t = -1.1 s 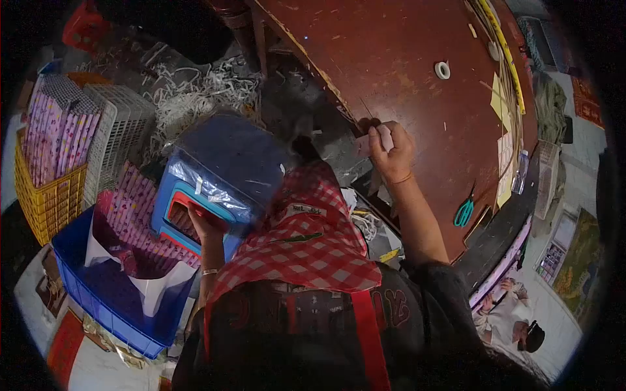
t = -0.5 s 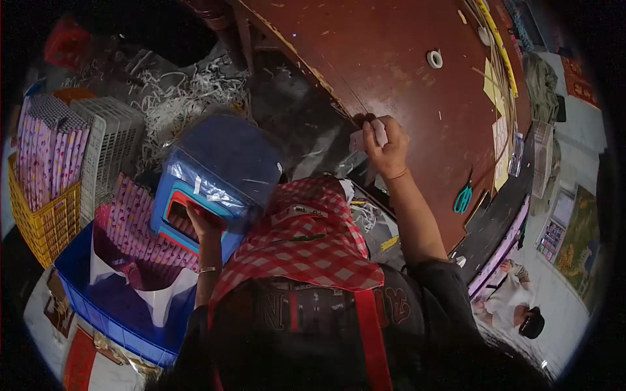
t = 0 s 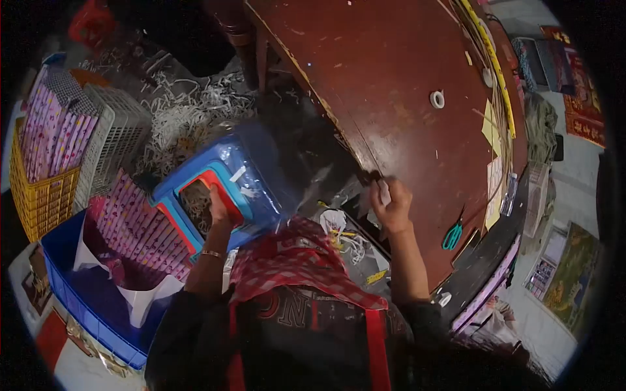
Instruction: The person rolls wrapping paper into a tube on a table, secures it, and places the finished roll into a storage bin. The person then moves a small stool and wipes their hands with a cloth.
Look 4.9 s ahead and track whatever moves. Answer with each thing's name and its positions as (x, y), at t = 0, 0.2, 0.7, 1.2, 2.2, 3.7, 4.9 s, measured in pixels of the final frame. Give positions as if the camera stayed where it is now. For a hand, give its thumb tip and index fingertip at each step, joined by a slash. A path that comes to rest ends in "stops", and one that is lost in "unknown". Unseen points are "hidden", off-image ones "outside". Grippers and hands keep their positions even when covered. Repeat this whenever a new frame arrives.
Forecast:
stack of blue and red plastic stools: (223, 191) (261, 183) (325, 175) (321, 158) (326, 169) stops
pink cloth: (379, 193) (387, 214) (400, 223) (401, 233) (387, 267) hidden (350, 363)
left hand: (211, 185)/(229, 183) (264, 170)/(272, 170) (328, 159)/(322, 157) (291, 119)/(293, 117) (260, 292)/(259, 288) (238, 328)/(236, 324) (352, 369)/(356, 365)
right hand: (373, 185)/(380, 183) (391, 204)/(397, 202) (401, 215)/(414, 203) (398, 226)/(417, 216) (382, 265)/(388, 264) (308, 333)/(313, 330) (352, 368)/(353, 365)

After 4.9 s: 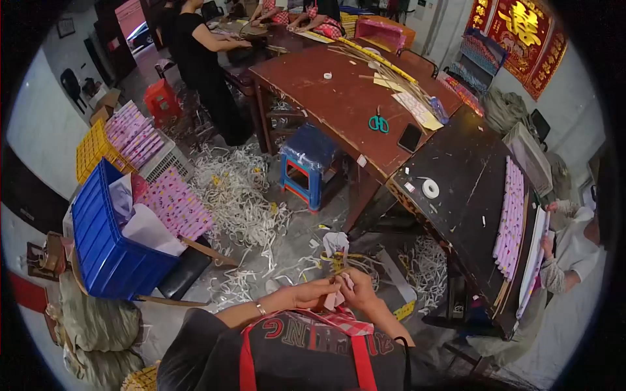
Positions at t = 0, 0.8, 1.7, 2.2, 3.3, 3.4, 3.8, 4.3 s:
pink cloth: (338, 291) (288, 250) (279, 152) (329, 96) (338, 102) stops
smartphone: (410, 138) (410, 138) (412, 133) (403, 128) stops
left hand: (336, 284)/(346, 286) (281, 237)/(290, 236) (281, 139)/(284, 140) (336, 95)/(332, 93) (270, 133)/(270, 133) (270, 135)/(271, 134) (247, 144)/(247, 144) (264, 135)/(263, 139)
right hand: (336, 281)/(337, 274) (324, 258)/(326, 244) (400, 141)/(418, 143) (394, 139)/(411, 135) (395, 138)/(414, 132) (396, 139)/(414, 133) (359, 132)/(363, 130) (308, 121)/(309, 124)

